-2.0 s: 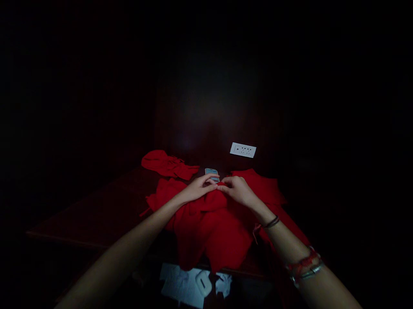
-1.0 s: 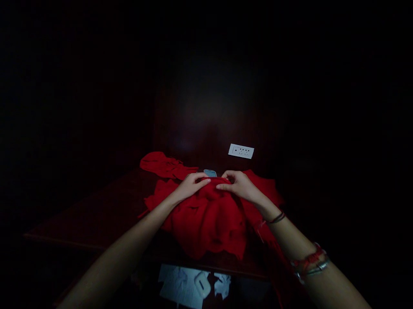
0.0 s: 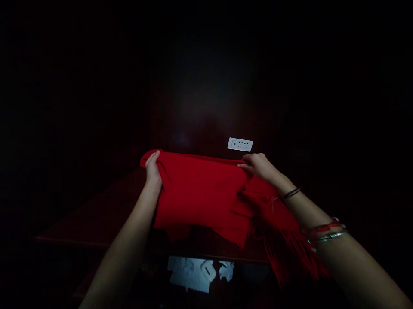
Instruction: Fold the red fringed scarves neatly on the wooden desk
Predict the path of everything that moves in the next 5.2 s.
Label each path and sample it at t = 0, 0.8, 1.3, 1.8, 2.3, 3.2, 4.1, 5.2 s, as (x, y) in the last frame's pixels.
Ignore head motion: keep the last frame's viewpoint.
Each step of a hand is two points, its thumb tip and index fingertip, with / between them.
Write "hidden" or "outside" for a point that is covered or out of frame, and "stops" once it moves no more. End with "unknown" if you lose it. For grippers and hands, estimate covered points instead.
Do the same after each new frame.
red fringed scarf: (200, 194) (209, 207) (213, 207) (210, 202) (203, 198) (210, 204) (211, 203) (203, 197)
left hand: (162, 152)/(162, 155) (197, 171)/(195, 176) (207, 174)/(205, 180) (194, 161)/(192, 167) (172, 154)/(169, 160) (225, 170)/(220, 176) (218, 161)/(216, 168) (170, 159)/(167, 164)
right hand: (240, 164)/(243, 166) (230, 184)/(226, 172) (217, 184)/(216, 186) (223, 187)/(227, 189) (232, 185)/(238, 187) (241, 173)/(240, 177) (235, 176)/(237, 177) (239, 179)/(240, 181)

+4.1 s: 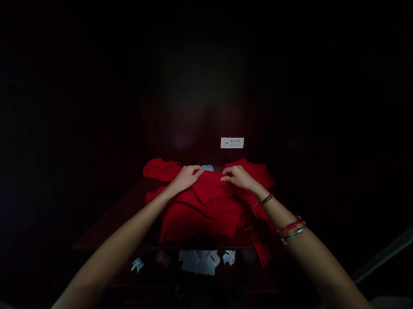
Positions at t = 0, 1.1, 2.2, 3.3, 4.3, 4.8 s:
left hand: (204, 170)/(204, 175) (164, 172)/(163, 176) (180, 166)/(180, 169) (209, 168)/(210, 170) (203, 168)/(204, 170) (203, 170)/(205, 169)
right hand: (221, 180)/(223, 181) (226, 182)/(227, 183) (222, 181)/(221, 182) (217, 173)/(216, 173) (214, 170)/(213, 172) (214, 171)/(212, 172)

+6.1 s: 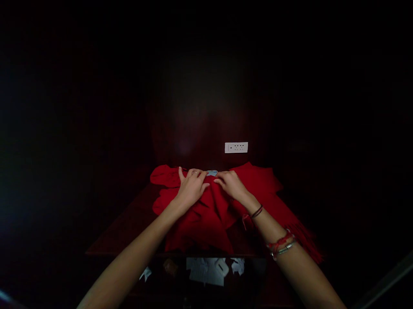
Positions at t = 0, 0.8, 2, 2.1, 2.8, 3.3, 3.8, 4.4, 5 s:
red fringed scarf: (202, 216) (200, 216) (201, 212) (201, 212) (195, 204) (191, 199) (191, 199) (193, 205) (196, 204)
left hand: (205, 180)/(207, 177) (203, 181)/(203, 176) (208, 172)/(207, 172) (206, 170)/(206, 171) (183, 151)/(182, 153) (161, 146)/(162, 148) (158, 157)/(159, 157) (190, 160)/(195, 162) (197, 155)/(200, 157)
right hand: (215, 180)/(214, 181) (218, 181)/(218, 183) (211, 175)/(210, 172) (209, 177)/(208, 173) (205, 179)/(204, 177) (213, 183)/(216, 182) (220, 174)/(220, 172) (218, 173)/(220, 175) (198, 179)/(207, 166)

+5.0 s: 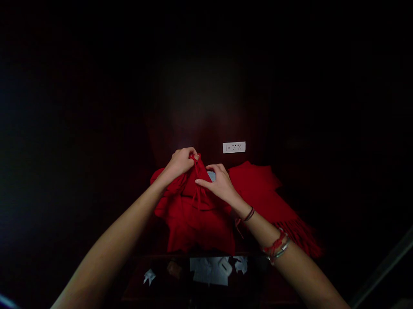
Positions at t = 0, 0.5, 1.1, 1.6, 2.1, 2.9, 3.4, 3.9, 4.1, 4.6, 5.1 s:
red fringed scarf: (196, 206) (197, 206) (197, 206) (197, 207) (195, 202) (201, 208) (198, 207) (195, 207) (193, 206) (190, 200) (198, 196)
left hand: (195, 157)/(198, 159) (195, 165)/(196, 164) (196, 163)/(199, 161) (187, 160)/(197, 156) unknown
right hand: (197, 181)/(205, 168) (221, 165)/(216, 164) (211, 168)/(211, 167) (207, 174)/(208, 173) (207, 182)/(207, 177) (218, 173)/(212, 170) (217, 177)/(211, 174) (217, 166)/(212, 165) (215, 166)/(213, 165) (227, 164)/(221, 160) (248, 158)/(243, 156)

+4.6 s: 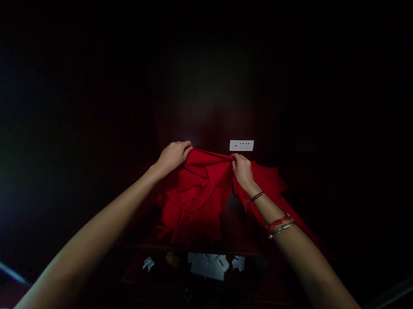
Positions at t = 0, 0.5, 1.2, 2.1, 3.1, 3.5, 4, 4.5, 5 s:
red fringed scarf: (196, 193) (203, 190) (198, 213) (203, 216) (207, 217) stops
left hand: (192, 149)/(191, 152) (179, 150)/(178, 153) (204, 174)/(204, 178) (205, 186)/(212, 187) (214, 187)/(218, 189) (213, 187)/(214, 188) (212, 188)/(219, 189) (207, 184)/(215, 183) (205, 189)/(214, 189)
right hand: (236, 161)/(230, 156) (258, 157)/(252, 154) (210, 183)/(207, 181) (224, 188)/(218, 187) (228, 190)/(224, 187) (227, 192)/(226, 193) (236, 193)/(231, 192) (234, 198)/(232, 196) (226, 199)/(226, 196)

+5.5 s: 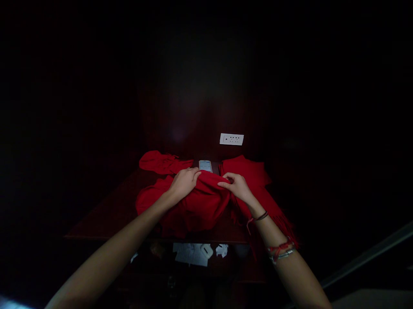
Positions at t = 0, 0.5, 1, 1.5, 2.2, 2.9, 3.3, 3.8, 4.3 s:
red fringed scarf: (195, 203) (194, 201) (194, 189) (191, 186) (190, 165) (191, 185) (193, 188) (192, 186) (198, 184)
left hand: (199, 173)/(200, 177) (193, 174)/(200, 178) (190, 157)/(194, 159) (179, 147)/(181, 151) (153, 85)/(153, 88) (158, 155)/(157, 159) (160, 166)/(159, 168) (202, 176)/(202, 169) (200, 176)/(202, 176)
right hand: (219, 183)/(221, 182) (227, 176)/(224, 177) (236, 164)/(233, 160) (226, 152)/(227, 155) (259, 118)/(257, 116) (245, 159)/(241, 158) (239, 167)/(236, 167) (228, 164)/(225, 164) (232, 167)/(228, 165)

